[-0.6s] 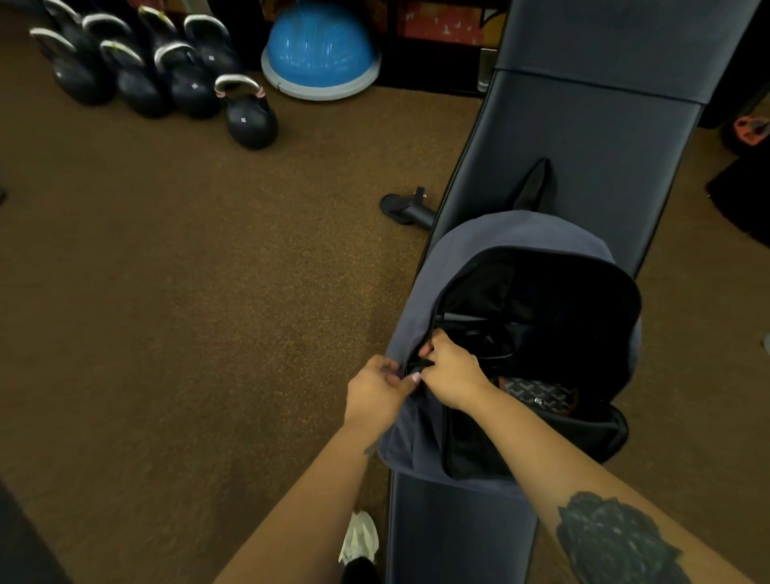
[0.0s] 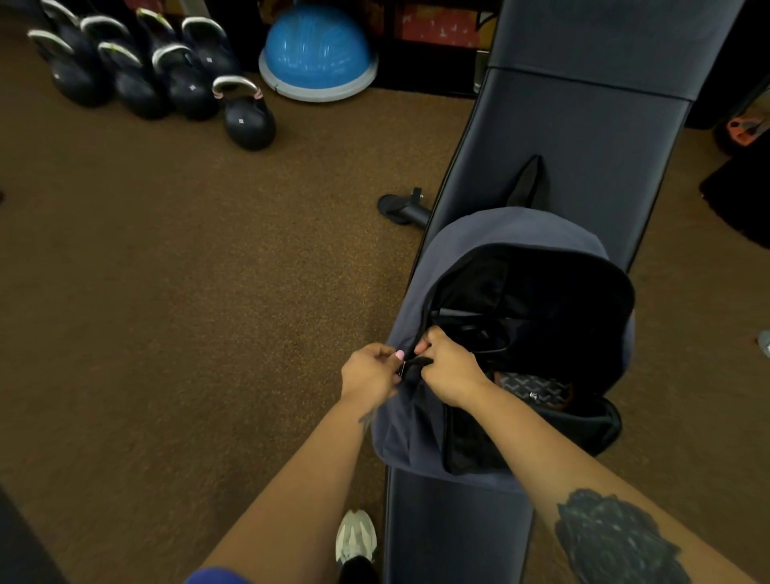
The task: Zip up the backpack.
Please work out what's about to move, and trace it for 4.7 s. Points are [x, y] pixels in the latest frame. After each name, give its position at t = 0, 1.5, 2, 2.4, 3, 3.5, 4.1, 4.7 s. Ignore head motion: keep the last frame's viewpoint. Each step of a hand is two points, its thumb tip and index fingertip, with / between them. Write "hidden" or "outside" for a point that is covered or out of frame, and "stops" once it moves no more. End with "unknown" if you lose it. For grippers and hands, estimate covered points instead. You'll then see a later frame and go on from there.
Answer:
left hand: [399, 348]/[398, 357] [386, 365]/[371, 346] [386, 359]/[388, 364] [393, 368]/[387, 370] [398, 357]/[387, 359] [415, 325]/[413, 310] [410, 315]/[401, 315] [448, 273]/[445, 268]
right hand: [429, 372]/[416, 355] [398, 356]/[399, 357] [394, 351]/[397, 353] [410, 333]/[415, 339] [421, 323]/[424, 327] [421, 300]/[424, 307] [469, 262]/[475, 274] [484, 246]/[490, 260]

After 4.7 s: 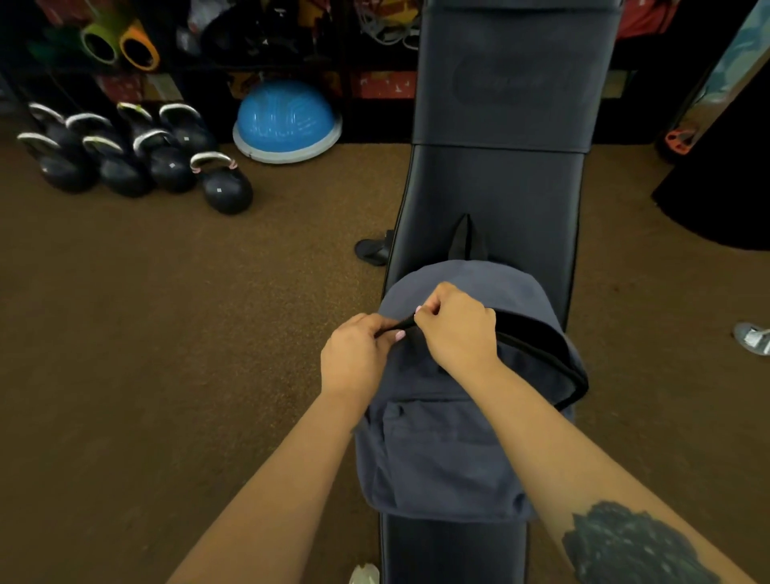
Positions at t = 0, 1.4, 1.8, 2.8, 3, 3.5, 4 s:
gray-blue JanSport backpack: [463, 390] [484, 390] [495, 393] [494, 392] [495, 392] [491, 391] [483, 391]
left hand: [398, 327]/[396, 321] [457, 300]/[462, 295] [471, 299]/[472, 291] [536, 299]/[534, 299] [561, 312]/[562, 301] [576, 329]/[574, 326] [577, 327]/[573, 325]
right hand: [423, 301]/[428, 314] [514, 301]/[519, 307] [560, 318]/[564, 325] [585, 355]/[576, 356] [587, 359]/[578, 364] [584, 379]/[587, 378] [581, 407]/[579, 413]

